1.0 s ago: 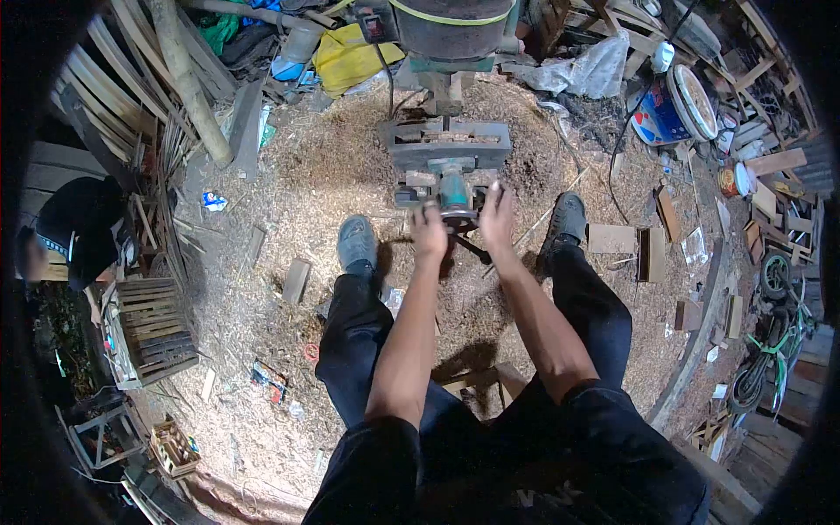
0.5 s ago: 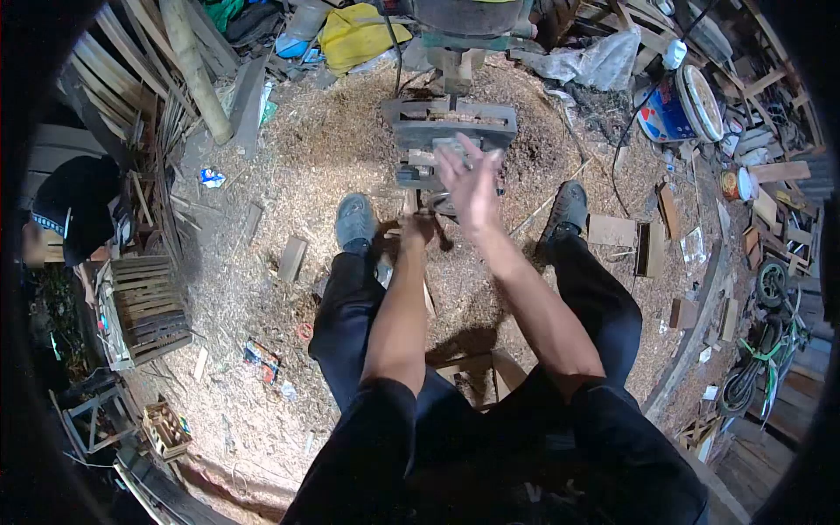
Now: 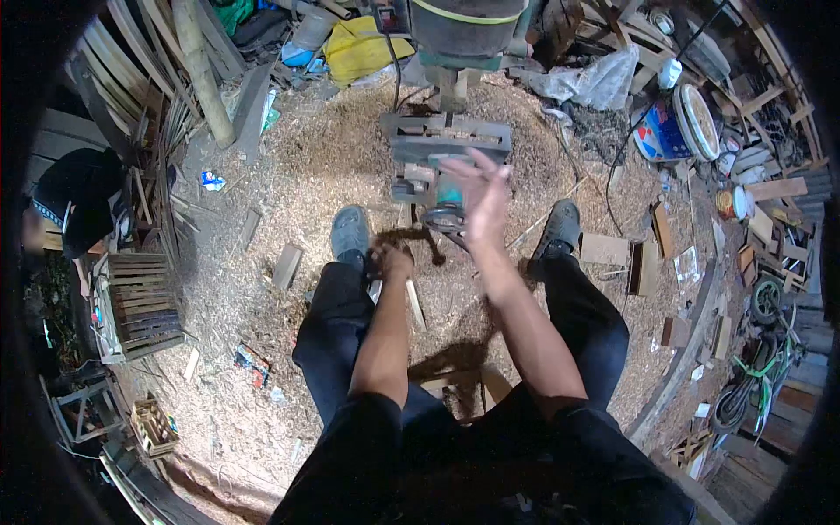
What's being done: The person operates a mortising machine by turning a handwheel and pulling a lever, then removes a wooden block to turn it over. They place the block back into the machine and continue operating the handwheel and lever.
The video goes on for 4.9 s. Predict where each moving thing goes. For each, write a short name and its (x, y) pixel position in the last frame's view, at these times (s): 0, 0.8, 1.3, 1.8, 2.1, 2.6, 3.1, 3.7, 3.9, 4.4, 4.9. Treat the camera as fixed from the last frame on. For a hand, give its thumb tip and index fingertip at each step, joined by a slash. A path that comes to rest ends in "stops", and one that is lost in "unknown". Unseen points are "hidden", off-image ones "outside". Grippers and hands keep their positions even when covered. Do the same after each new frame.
left hand: (406, 237)/(387, 235) (437, 179)/(433, 182) (452, 179)/(446, 168) (413, 184)/(420, 187) (416, 198)/(422, 208) (449, 188)/(445, 195) (432, 191)/(433, 206) (423, 195)/(428, 207) (415, 198)/(420, 211) (465, 198)/(469, 173) (432, 198)/(436, 173)
right hand: (507, 166)/(466, 157) (478, 185)/(473, 185) (478, 197)/(468, 188) (423, 182)/(421, 164) (471, 197)/(468, 200) (479, 207)/(462, 211) (486, 207)/(470, 204) (487, 208)/(469, 211) (491, 204)/(473, 209) (490, 215)/(458, 204) (491, 183)/(480, 177)

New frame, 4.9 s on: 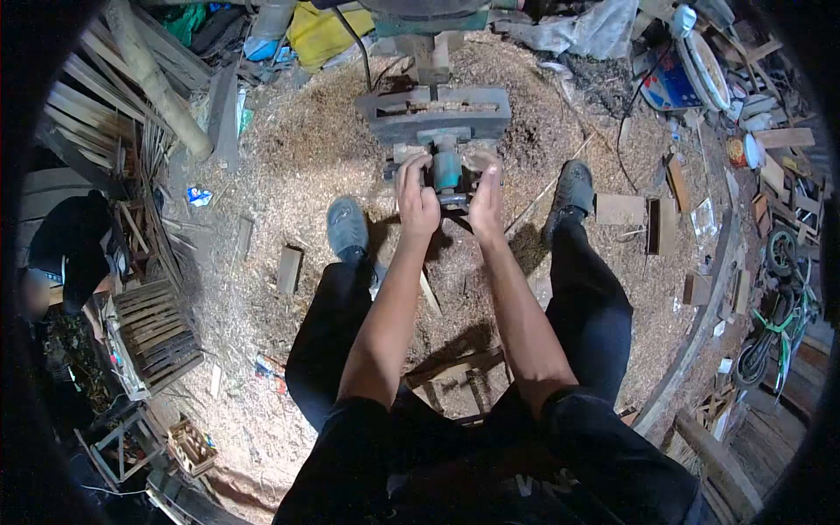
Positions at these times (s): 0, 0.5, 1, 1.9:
left hand: (426, 186)/(427, 157) (455, 170)/(451, 172) (416, 179)/(424, 185) (451, 170)/(445, 179)
right hand: (493, 162)/(480, 153) (512, 187)/(477, 177) (506, 173)/(480, 171) (480, 192)/(469, 182)

